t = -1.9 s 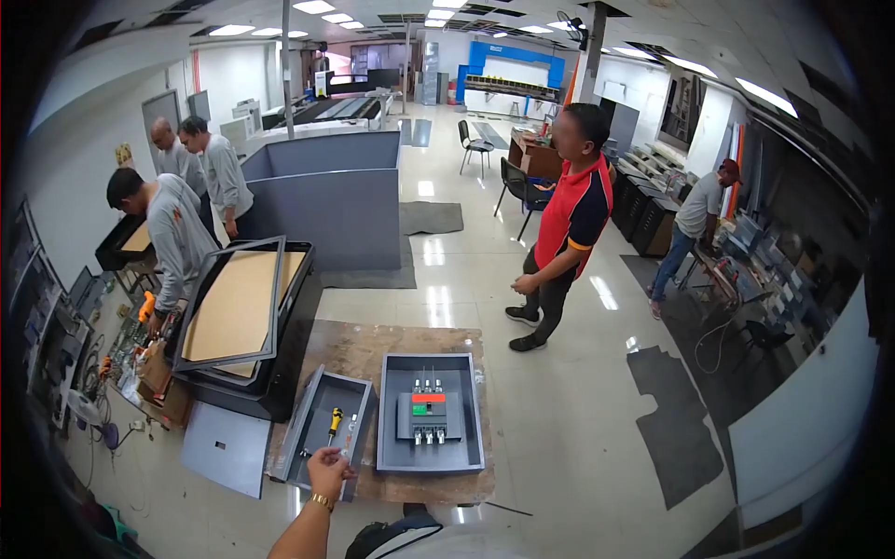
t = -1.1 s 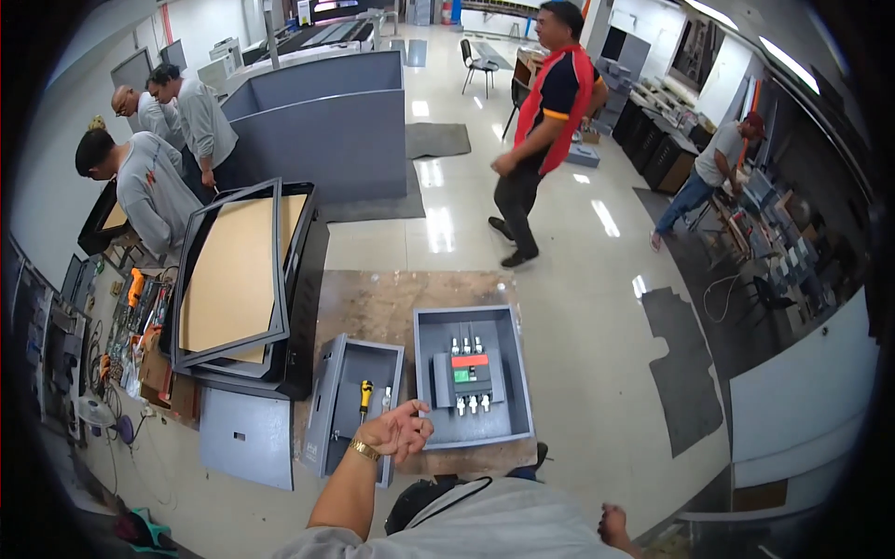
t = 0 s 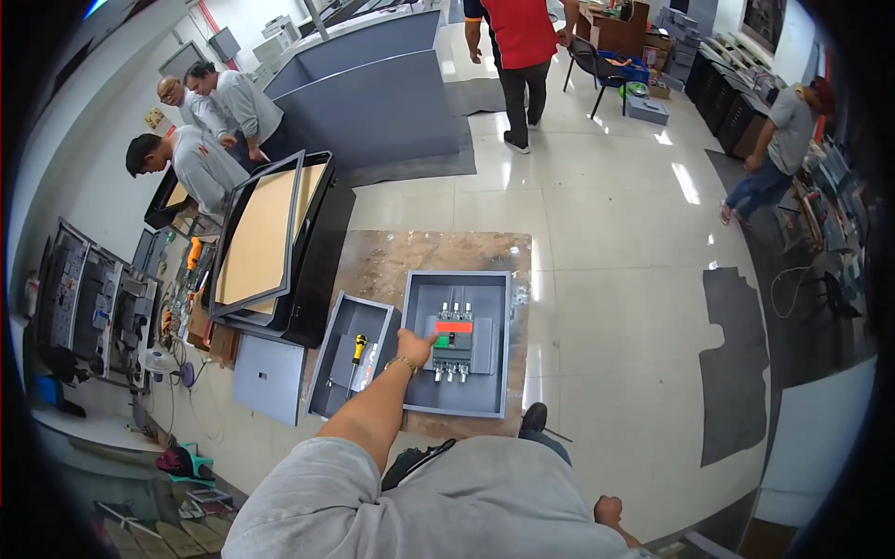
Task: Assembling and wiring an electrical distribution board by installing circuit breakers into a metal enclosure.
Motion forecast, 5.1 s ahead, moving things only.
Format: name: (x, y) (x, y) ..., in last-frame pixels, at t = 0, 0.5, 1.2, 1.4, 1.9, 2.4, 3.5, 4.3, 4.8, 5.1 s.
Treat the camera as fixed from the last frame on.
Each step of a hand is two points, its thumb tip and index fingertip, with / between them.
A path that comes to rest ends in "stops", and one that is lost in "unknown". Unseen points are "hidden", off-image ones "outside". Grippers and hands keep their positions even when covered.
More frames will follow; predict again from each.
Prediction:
left hand: (436, 335)/(414, 331) (446, 355)/(440, 337) (457, 343)/(459, 341) stops
right hand: (615, 490)/(614, 497) (621, 454)/(617, 463) (611, 387)/(610, 385) (544, 332)/(542, 328) (473, 314)/(471, 309) (470, 311)/(468, 307) (467, 317)/(463, 312) (460, 323)/(458, 318) (466, 321)/(467, 320) (463, 327)/(468, 328)

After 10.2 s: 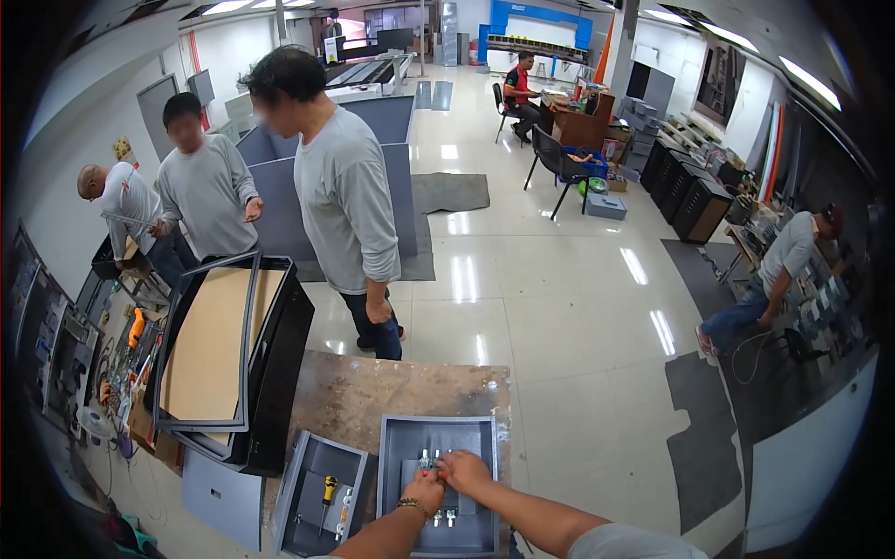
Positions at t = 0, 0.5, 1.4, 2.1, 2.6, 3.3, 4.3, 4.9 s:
long thin metal screw: hidden (519, 448) hidden (574, 555) outside outside outside outside
left hand: (438, 486)/(438, 482) (438, 483)/(440, 480) (521, 533)/(534, 516) (555, 555)/(566, 549) outside outside outside outside
right hand: (438, 466)/(438, 463) (499, 458)/(498, 454) (620, 523)/(608, 523) outside outside outside outside outside

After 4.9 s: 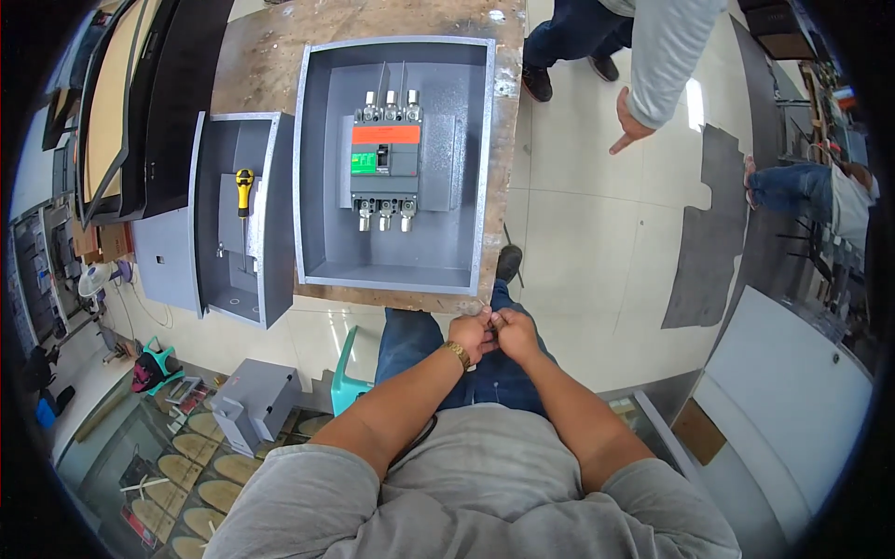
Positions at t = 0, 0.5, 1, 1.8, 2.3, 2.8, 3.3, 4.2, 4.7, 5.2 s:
long thin metal screw: (491, 323) (491, 321) (490, 322) (496, 329) (464, 319) (484, 102) (390, 100) (383, 107) hidden hidden
left hand: (485, 307)/(492, 315) (486, 307)/(489, 314) (486, 306)/(487, 314) (483, 321)/(485, 322) (395, 289)/(410, 285) (434, 215)/(408, 157) (434, 210)/(411, 159) (430, 196)/(414, 162) (425, 202)/(406, 170) (420, 206)/(401, 174)
right hand: (494, 317)/(494, 322) (494, 315)/(492, 322) (493, 315)/(492, 322) (506, 334)/(506, 337) (469, 314)/(463, 304) (443, 123)/(444, 111) (401, 103)/(396, 95) (392, 112)/(393, 107) (391, 122)/(390, 116) (376, 134)/(375, 127)

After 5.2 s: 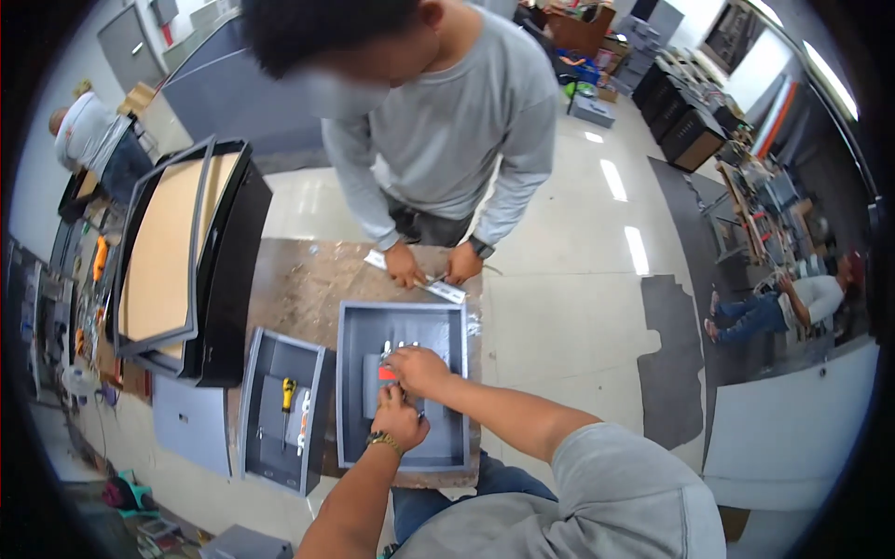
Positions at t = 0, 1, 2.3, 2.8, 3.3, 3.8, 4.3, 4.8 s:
long thin metal screw: hidden hidden (422, 418) (415, 421) (412, 414) (411, 413) (403, 423) (413, 417)
left hand: (425, 415)/(409, 394) (425, 416)/(411, 396) (403, 389)/(410, 385) stops
right hand: (395, 368)/(393, 363) (401, 357)/(399, 353) (430, 420)/(428, 416) (420, 425)/(418, 419) (420, 419)/(420, 416) (417, 422)/(417, 420) (404, 428)/(406, 424) (413, 426)/(414, 426)

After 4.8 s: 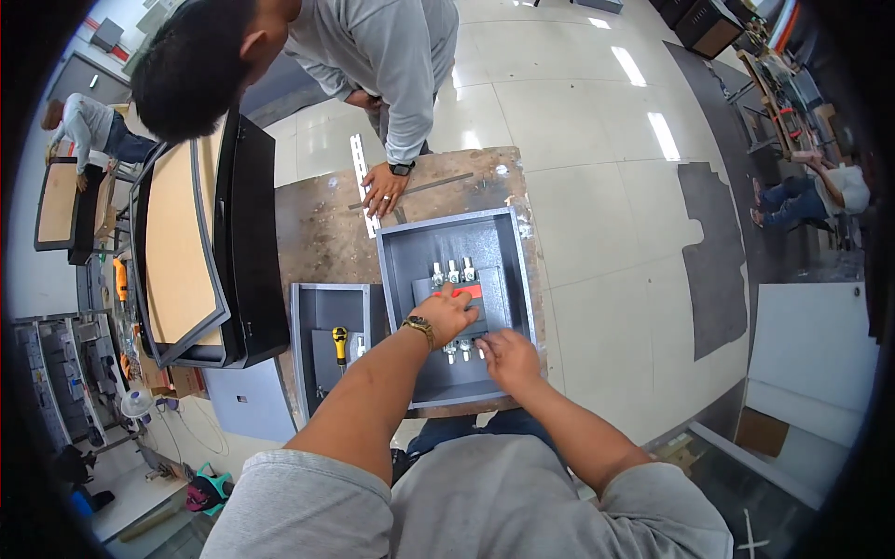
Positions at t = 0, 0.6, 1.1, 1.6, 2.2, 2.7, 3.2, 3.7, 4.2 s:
left hand: (457, 316)/(472, 308) (454, 315)/(468, 309) (448, 319)/(463, 313) (446, 319)/(461, 310) (446, 317)/(455, 313) (457, 319)/(466, 314) stops
right hand: (477, 352)/(478, 351) (468, 356)/(470, 354) (471, 353)/(465, 340) (458, 349)/(456, 339) (456, 357)/(453, 350) (464, 354)/(468, 352) stops

